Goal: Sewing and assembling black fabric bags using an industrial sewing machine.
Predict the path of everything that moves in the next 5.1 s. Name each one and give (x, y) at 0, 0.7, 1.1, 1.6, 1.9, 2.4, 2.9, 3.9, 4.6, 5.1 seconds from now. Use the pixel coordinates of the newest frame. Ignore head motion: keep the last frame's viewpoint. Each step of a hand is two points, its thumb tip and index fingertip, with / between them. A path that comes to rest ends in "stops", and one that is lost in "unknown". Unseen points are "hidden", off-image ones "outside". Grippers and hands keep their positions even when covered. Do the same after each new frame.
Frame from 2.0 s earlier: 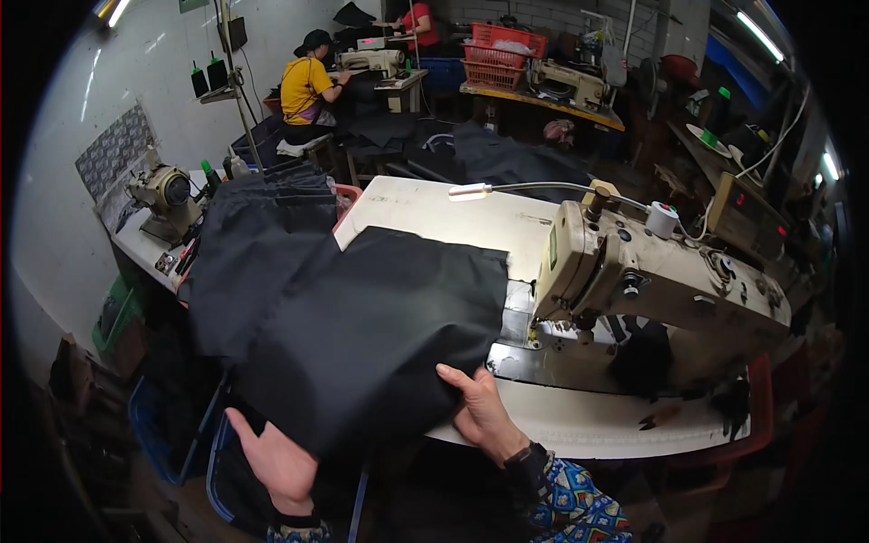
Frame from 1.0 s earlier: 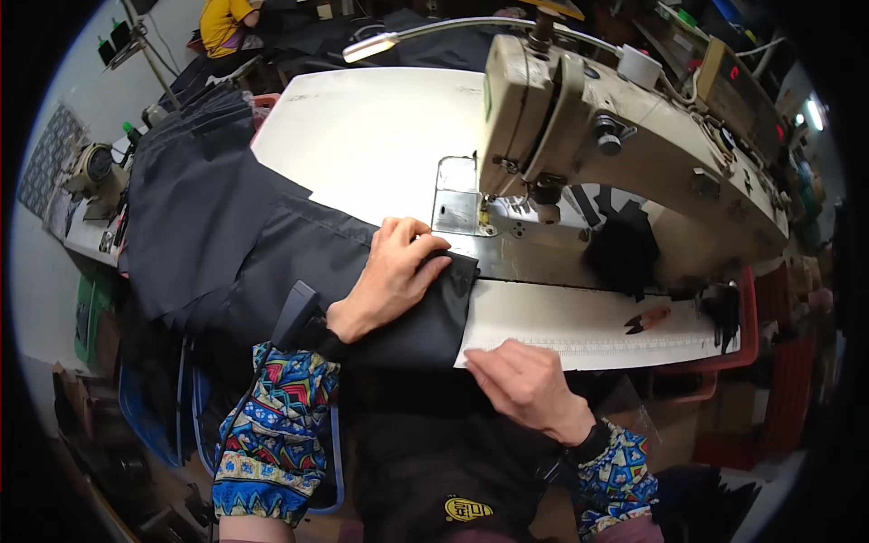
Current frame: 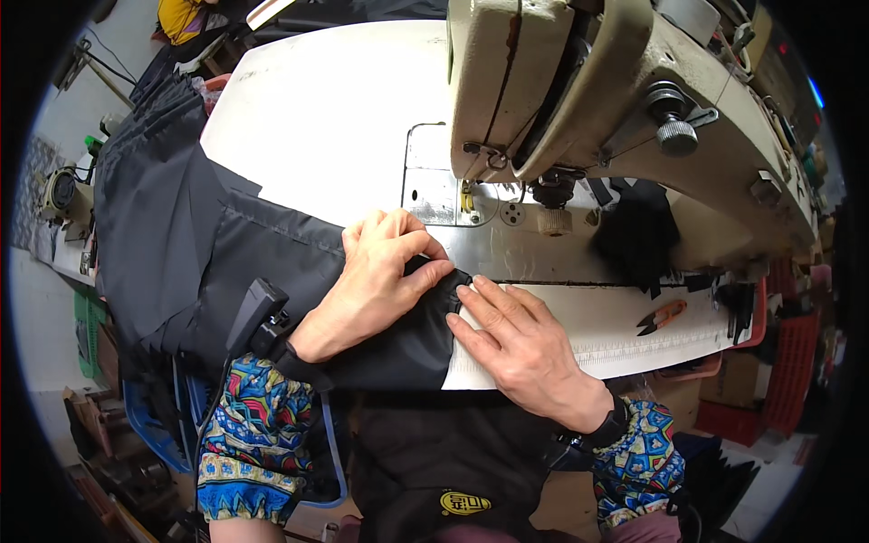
black fabric bag: (326, 299) (337, 294) (347, 281) (341, 255) (314, 264) (340, 326) (342, 403) (321, 269) (336, 203) (357, 163)
left hand: (441, 275)/(436, 261) (448, 238)/(443, 229) (444, 185)/(441, 179) (464, 277)/(482, 243) (447, 267)/(466, 236) (413, 482)/(437, 466) (400, 502)/(419, 498) (458, 314)/(465, 282) (421, 374)/(447, 341) (448, 286)/(463, 268)
right hand: (481, 350)/(464, 317) (502, 310)/(471, 282) (520, 256)/(472, 225) (708, 317)/(715, 287) (704, 320)/(707, 290) (426, 462)/(413, 456) (464, 486)/(460, 486) (463, 449)/(453, 439) (480, 359)/(464, 341) (527, 284)/(520, 270)

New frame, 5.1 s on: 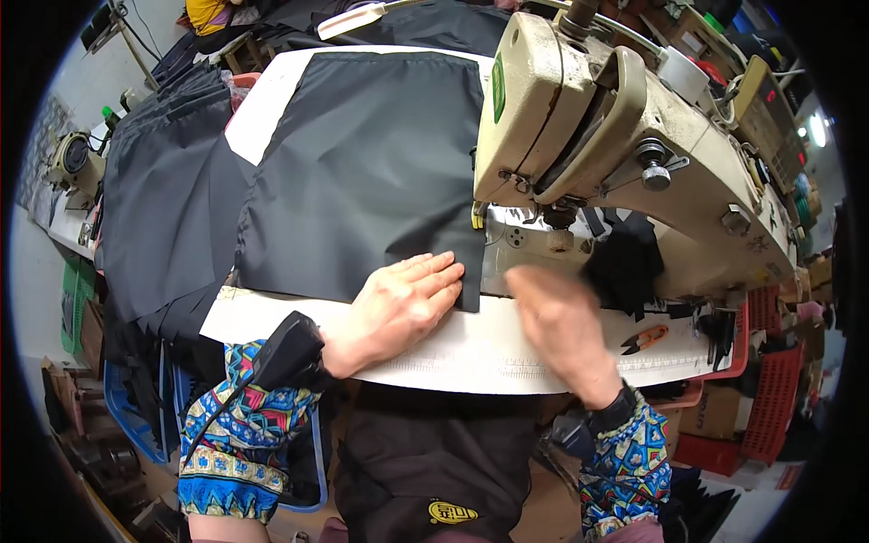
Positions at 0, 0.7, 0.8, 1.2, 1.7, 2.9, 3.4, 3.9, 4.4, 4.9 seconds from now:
black fabric bag: (364, 176) (347, 176) (347, 176) (347, 176) (347, 176) (346, 148) (358, 146) (354, 157) (347, 122) (352, 108)
short black webbing strip: hidden (463, 383) (455, 403) (456, 422) (451, 421) (438, 296) (460, 242) hidden hidden hidden
left hand: (439, 301)/(454, 285) (417, 415)/(413, 416) (421, 423)/(429, 417) (438, 428)/(445, 425) (438, 425)/(438, 418) (413, 317)/(421, 296) (433, 269)/(442, 250) (428, 280)/(444, 263) (438, 229)/(452, 214) (441, 224)/(456, 200)
right hand: (515, 301)/(508, 288) (465, 416)/(459, 396) (466, 430)/(455, 422) (465, 432)/(471, 423) (461, 425)/(463, 415) (467, 254)/(466, 249) (497, 276)/(471, 256) (523, 305)/(503, 276) (676, 338)/(680, 312) (629, 350)/(627, 324)

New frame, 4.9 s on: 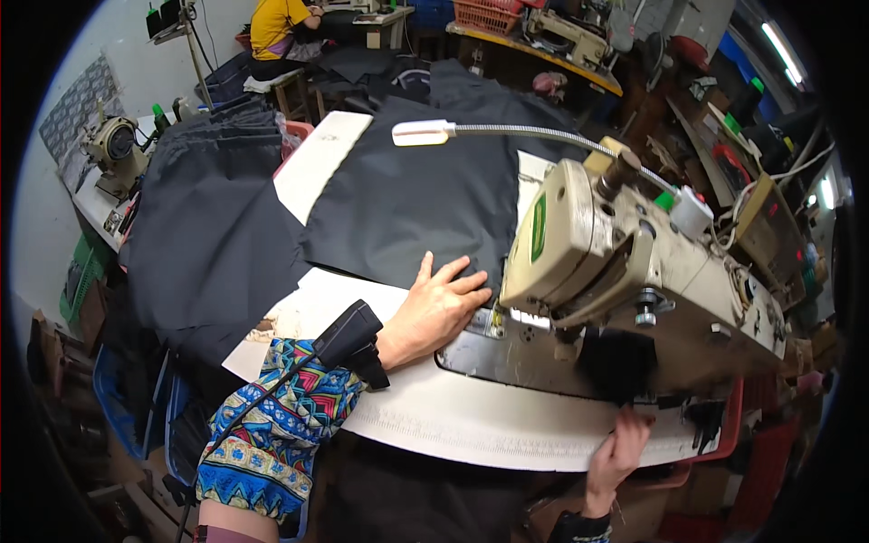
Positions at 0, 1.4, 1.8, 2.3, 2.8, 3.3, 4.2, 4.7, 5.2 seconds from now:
black fabric bag: (414, 197) (476, 111) stops
black fabric panel: (217, 238) (207, 286) (198, 235) (193, 181) (190, 221) (303, 329) (325, 320) (350, 327) (382, 333)
black fabric panel: hidden hidden hidden hidden hidden (175, 213) (171, 217) (167, 273) (224, 315)
left hand: (470, 310)/(485, 291) (343, 375)/(327, 320) (266, 284)/(271, 268) (226, 237)/(229, 213) (217, 229)/(224, 231) (327, 323)/(329, 319) (227, 222)/(227, 219) (121, 337)/(106, 311) (301, 328)/(290, 290)
right hand: (618, 437)/(619, 414) (415, 447)/(393, 431) (419, 447)/(398, 432) (420, 452)/(399, 441) (414, 449)/(394, 439) (403, 434)/(393, 401) (421, 439)/(409, 419) (412, 445)/(401, 423) (394, 448)/(387, 424)

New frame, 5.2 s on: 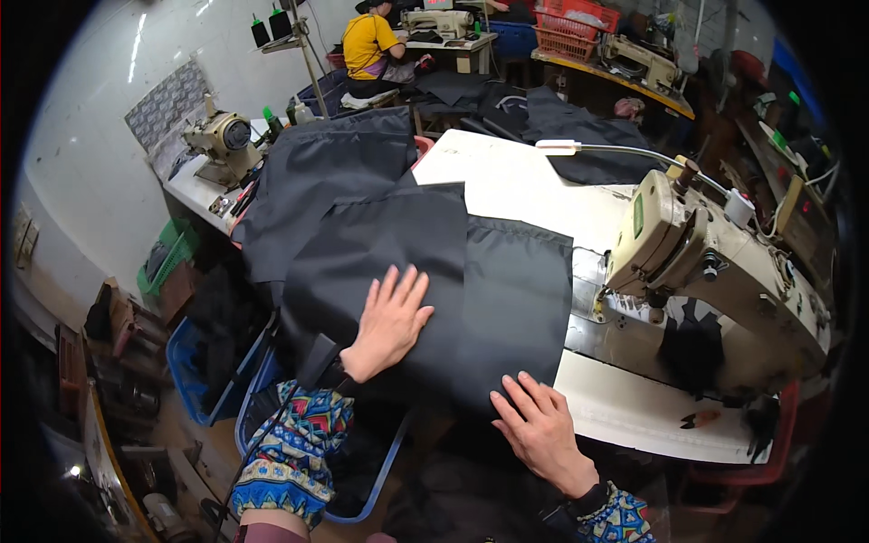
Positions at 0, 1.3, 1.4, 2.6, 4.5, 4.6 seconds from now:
black fabric panel: (380, 278) (501, 347) (501, 346) (507, 323) (477, 372) (478, 376)
left hand: (429, 309)/(423, 276) (557, 330)/(559, 324) (557, 332)/(558, 326) (572, 296)/(570, 291) (479, 507)/(510, 494) (467, 505)/(491, 503)
right hand: (497, 423)/(497, 398) (516, 464)/(521, 455) (518, 467)/(522, 458) (609, 359)/(587, 327) (511, 470)/(520, 485) (500, 480)/(495, 481)

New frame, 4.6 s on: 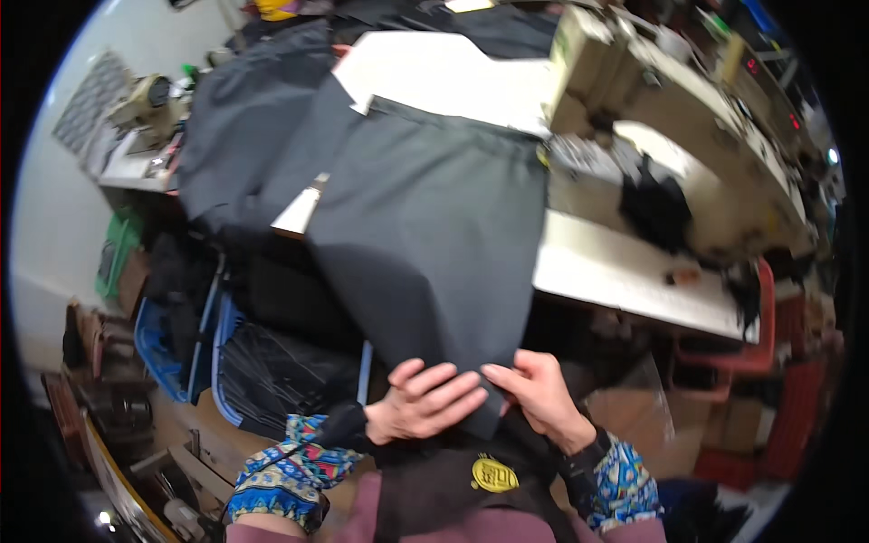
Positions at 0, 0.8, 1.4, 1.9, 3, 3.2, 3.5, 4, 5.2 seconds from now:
black fabric panel: (434, 238) (456, 270) (455, 227) (463, 170) (481, 119) (475, 112) (477, 99) (475, 112) (475, 112)
short black webbing strip: hidden hidden hidden hidden hidden hidden hidden (539, 302) (533, 327)
left hand: (458, 404)/(483, 395) (430, 415)/(458, 410) (513, 332)/(526, 297) (529, 253)/(540, 228) (500, 259)/(520, 240) (500, 235)/(521, 218) (503, 204)/(524, 191) (513, 308)/(521, 309) (527, 321)/(530, 320)
right hand: (486, 366)/(481, 369) (518, 391)/(525, 375) (505, 417)/(492, 407) (513, 388)/(502, 376) (554, 267)/(543, 246) (606, 234)/(608, 215) (591, 255)/(600, 232) (554, 332)/(545, 310) (552, 299)/(547, 304)

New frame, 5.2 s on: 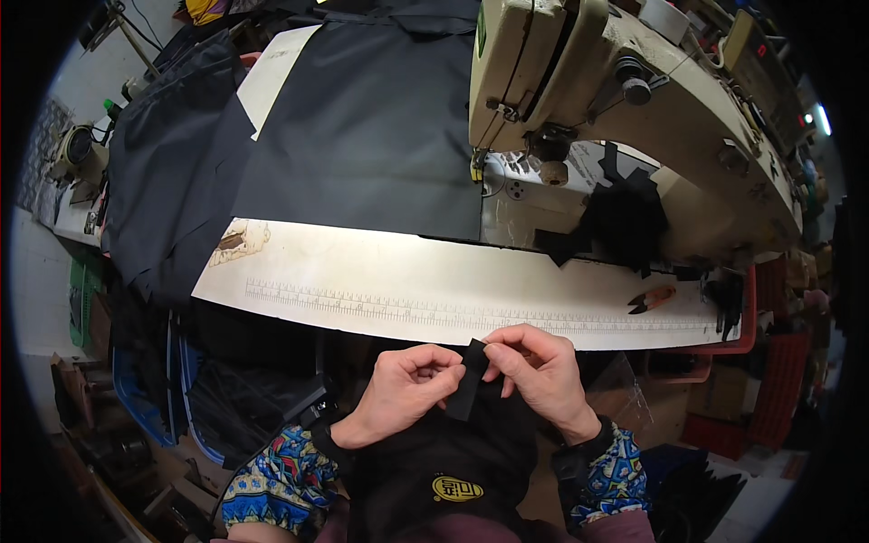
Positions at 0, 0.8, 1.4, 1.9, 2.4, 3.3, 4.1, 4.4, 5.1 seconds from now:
black fabric panel: (367, 136) (367, 136) (367, 136) (362, 108) (367, 112) (371, 98) (347, 99) (326, 122) hidden
short black webbing strip: (468, 377) (477, 356) (456, 327) (461, 262) (464, 201) hidden hidden hidden hidden
left hand: (461, 370)/(467, 365) (460, 359)/(468, 353) (437, 338)/(440, 334) (440, 258)/(453, 246) (425, 222)/(443, 188) (451, 194)/(465, 178) (431, 166)/(438, 139) (363, 198)/(381, 172) (173, 398)/(165, 382)
right hand: (487, 349)/(482, 351) (485, 363)/(489, 352) (481, 327)/(484, 311) (488, 219)/(482, 216) (504, 256)/(483, 226) (710, 300)/(718, 272) (578, 314)/(568, 292) (536, 323)/(521, 303) (264, 302)/(256, 282)

